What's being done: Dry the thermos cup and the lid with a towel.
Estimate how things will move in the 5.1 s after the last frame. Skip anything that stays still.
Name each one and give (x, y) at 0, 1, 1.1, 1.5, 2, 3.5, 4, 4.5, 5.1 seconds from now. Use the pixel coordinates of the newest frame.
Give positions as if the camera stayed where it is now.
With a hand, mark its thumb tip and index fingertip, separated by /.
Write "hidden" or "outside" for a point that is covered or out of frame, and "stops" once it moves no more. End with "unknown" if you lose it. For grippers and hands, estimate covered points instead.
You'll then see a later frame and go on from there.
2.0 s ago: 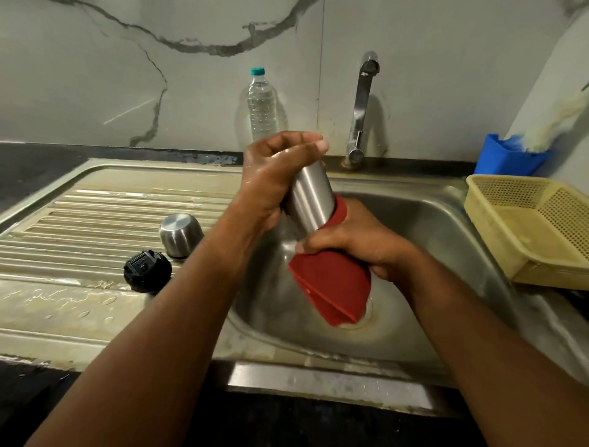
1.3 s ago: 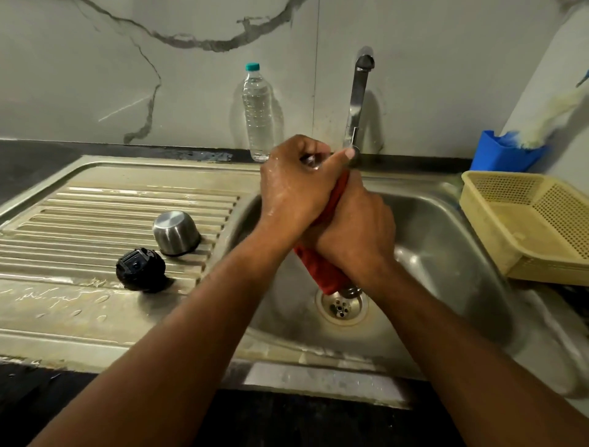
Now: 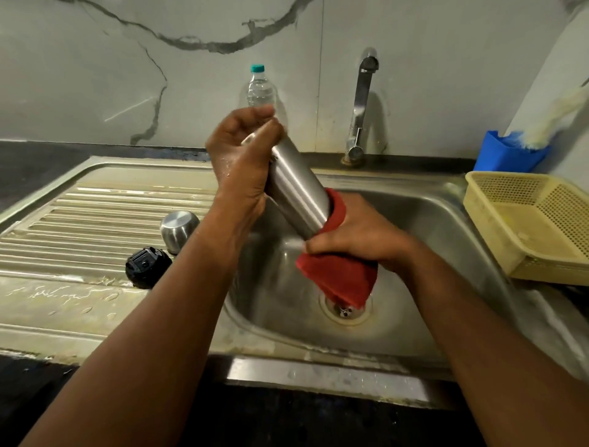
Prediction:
steel thermos flask: (304, 195) (321, 194) (324, 193) (332, 174) (263, 134) (195, 148) stops
red towel: (339, 270) (358, 192) (363, 187) (393, 178) (365, 199) (326, 230) (320, 216) (337, 223) (333, 194)
small steel thermos cup: (179, 230) (179, 230) (179, 230) (179, 230) (179, 230) (193, 226) (288, 186) (312, 186) (307, 190)
left hand: (279, 131)/(271, 121) (303, 223)/(309, 177) (309, 224)/(314, 179) (325, 206)/(315, 160) (281, 170)/(250, 142) (217, 229)/(190, 210) (312, 204)/(306, 178) (328, 211)/(316, 177) (332, 214)/(306, 154)
right hand: (303, 249)/(307, 205) (340, 232)/(360, 160) (337, 228)/(360, 154) (368, 182)/(386, 147) (349, 201)/(357, 184) (325, 205)/(327, 190) (329, 199)/(316, 156) (344, 205)/(322, 162) (343, 205)/(322, 158)

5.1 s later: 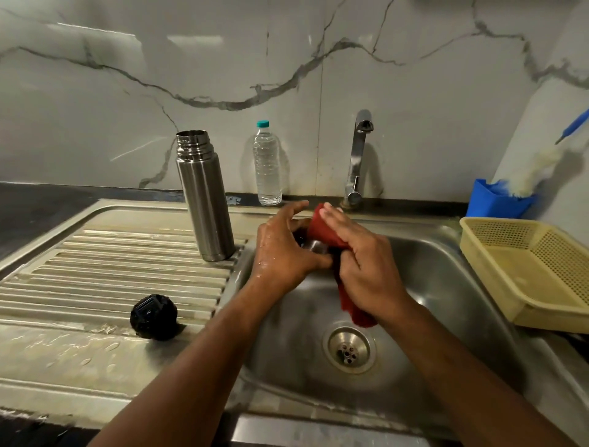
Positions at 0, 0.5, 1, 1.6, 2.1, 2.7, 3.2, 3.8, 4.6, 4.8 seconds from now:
red towel: (335, 241) (324, 250) (327, 280) (329, 266) (319, 252) (321, 281) (325, 278) (313, 281) (331, 253) (304, 258)
small steel thermos cup: (311, 238) (295, 217) (317, 235) (299, 218) (291, 214) (310, 217) (307, 218) (294, 222) (306, 222) (284, 222)
left hand: (335, 260)/(309, 203) (311, 240)/(294, 212) (326, 255)/(317, 214) (314, 219)/(307, 210) (305, 221)/(300, 203) (314, 206)/(313, 200) (335, 214)/(316, 200) (321, 207)/(300, 206) (310, 202)/(310, 206) (263, 201)/(290, 214)
right hand: (345, 252)/(324, 207) (329, 256)/(320, 202) (342, 249)/(333, 202) (333, 257)/(328, 205) (321, 257)/(315, 195) (331, 252)/(327, 203) (327, 255)/(328, 203) (317, 262)/(319, 208) (329, 255)/(324, 205) (311, 263)/(307, 209)

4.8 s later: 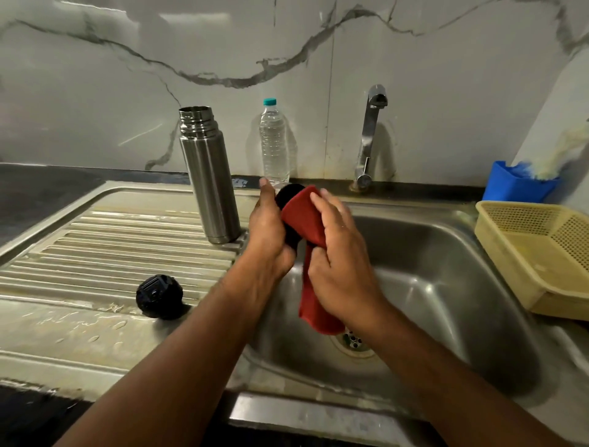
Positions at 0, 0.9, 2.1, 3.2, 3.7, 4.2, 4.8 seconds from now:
red towel: (310, 240) (332, 262) (311, 273) (323, 265) (314, 268) (317, 251) (318, 248)
small steel thermos cup: (290, 203) (327, 205) (316, 200) (187, 261) stops
black thermos stopper lid: (159, 296) (159, 296) (159, 296) (159, 296) (204, 254) (298, 227) (301, 226)
left hand: (269, 181)/(296, 195) (329, 188)/(322, 200) (315, 198)/(313, 202) (201, 265)/(167, 223) (226, 273)/(202, 241) (318, 245)/(306, 229) (316, 234)/(305, 216)
right hand: (318, 245)/(315, 190) (333, 246)/(307, 211) (313, 237)/(298, 206) (330, 231)/(318, 221) (321, 229)/(312, 229) (318, 233)/(307, 202) (318, 228)/(305, 200)

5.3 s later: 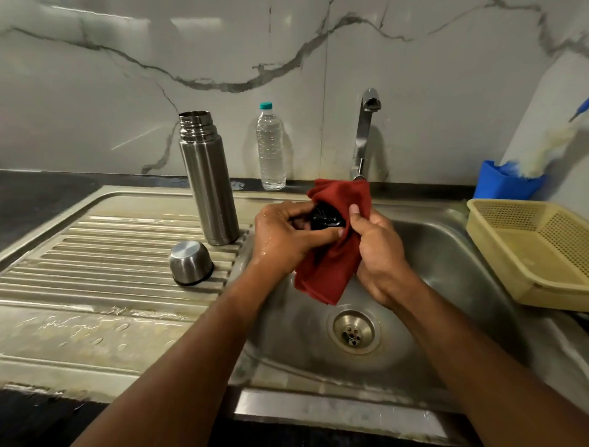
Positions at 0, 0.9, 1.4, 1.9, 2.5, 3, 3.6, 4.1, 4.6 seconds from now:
red towel: (337, 244) (356, 239) (341, 248) (330, 240) (325, 246) (327, 236) (342, 239) (334, 241) (344, 246)
black thermos stopper lid: (325, 218) (316, 218) (327, 220) (309, 204) (310, 205) (313, 199) (329, 208) (320, 202) (328, 214)
left hand: (337, 230)/(320, 211) (325, 232)/(309, 206) (333, 238)/(322, 207) (319, 221)/(295, 195) (320, 218)/(305, 190) (317, 206)/(306, 184) (318, 213)/(312, 193) (329, 222)/(314, 189) (329, 234)/(321, 195)
right hand: (347, 205)/(333, 200) (360, 208)/(350, 215) (346, 206)/(330, 198) (334, 205)/(319, 200) (338, 210)/(324, 201) (339, 201)/(326, 193) (353, 199)/(339, 193) (347, 202)/(332, 196) (353, 206)/(338, 203)

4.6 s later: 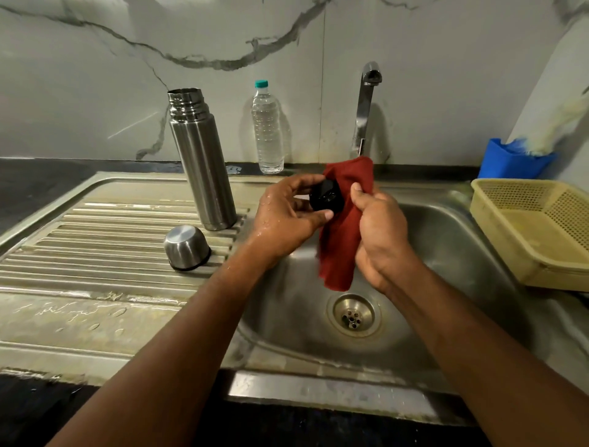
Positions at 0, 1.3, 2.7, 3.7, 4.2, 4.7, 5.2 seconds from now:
red towel: (343, 229) (341, 222) (334, 237) (320, 249) (314, 217) (451, 151) (529, 216)
black thermos stopper lid: (327, 196) (297, 199) (174, 281) (165, 284) stops
left hand: (328, 216)/(320, 177) (318, 212)/(307, 186) (188, 303)/(174, 262) (324, 241)/(279, 199) (304, 176)/(307, 167) (443, 104)/(432, 80) (537, 190)/(537, 166)
right hand: (352, 187)/(337, 184) (341, 189)/(329, 195) (340, 207)/(338, 214) (322, 210)/(314, 208) (327, 238)/(326, 219) (507, 139)/(511, 137) outside

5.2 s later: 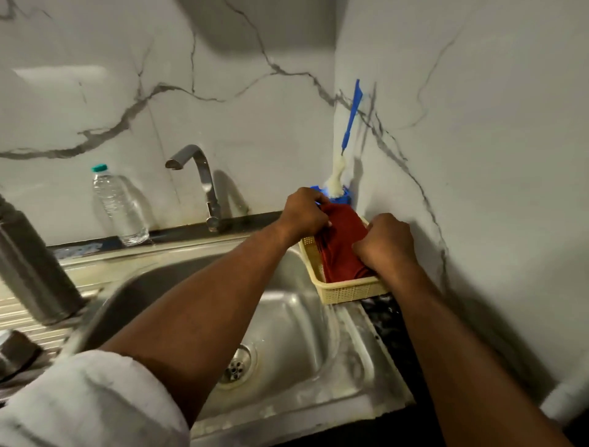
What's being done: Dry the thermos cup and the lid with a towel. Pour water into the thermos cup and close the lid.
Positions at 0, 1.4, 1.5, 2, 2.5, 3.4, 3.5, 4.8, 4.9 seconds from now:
clear plastic water bottle: (120, 207) (120, 207) (120, 205) (133, 208) (166, 286) (181, 278) (180, 279) (169, 286) (170, 285)
teal bottle cap: (99, 168) (99, 168) (99, 168) (118, 170) (148, 234) (140, 240) (139, 241) (117, 247) (113, 245)
left hand: (329, 227)/(327, 208) (126, 201)/(84, 194) (127, 192)/(83, 191) (143, 196)/(116, 183) (172, 279)/(159, 251) (138, 244)/(140, 224) (138, 244)/(137, 226) (130, 244)/(134, 238) (127, 243)/(127, 232)
right hand: (357, 243)/(365, 238) (133, 233)/(151, 217) (130, 229)/(150, 209) (121, 232)/(136, 207) (141, 328)/(147, 292) (156, 308)/(165, 274) (155, 310)/(165, 277) (127, 299)/(153, 272) (129, 298)/(155, 270)

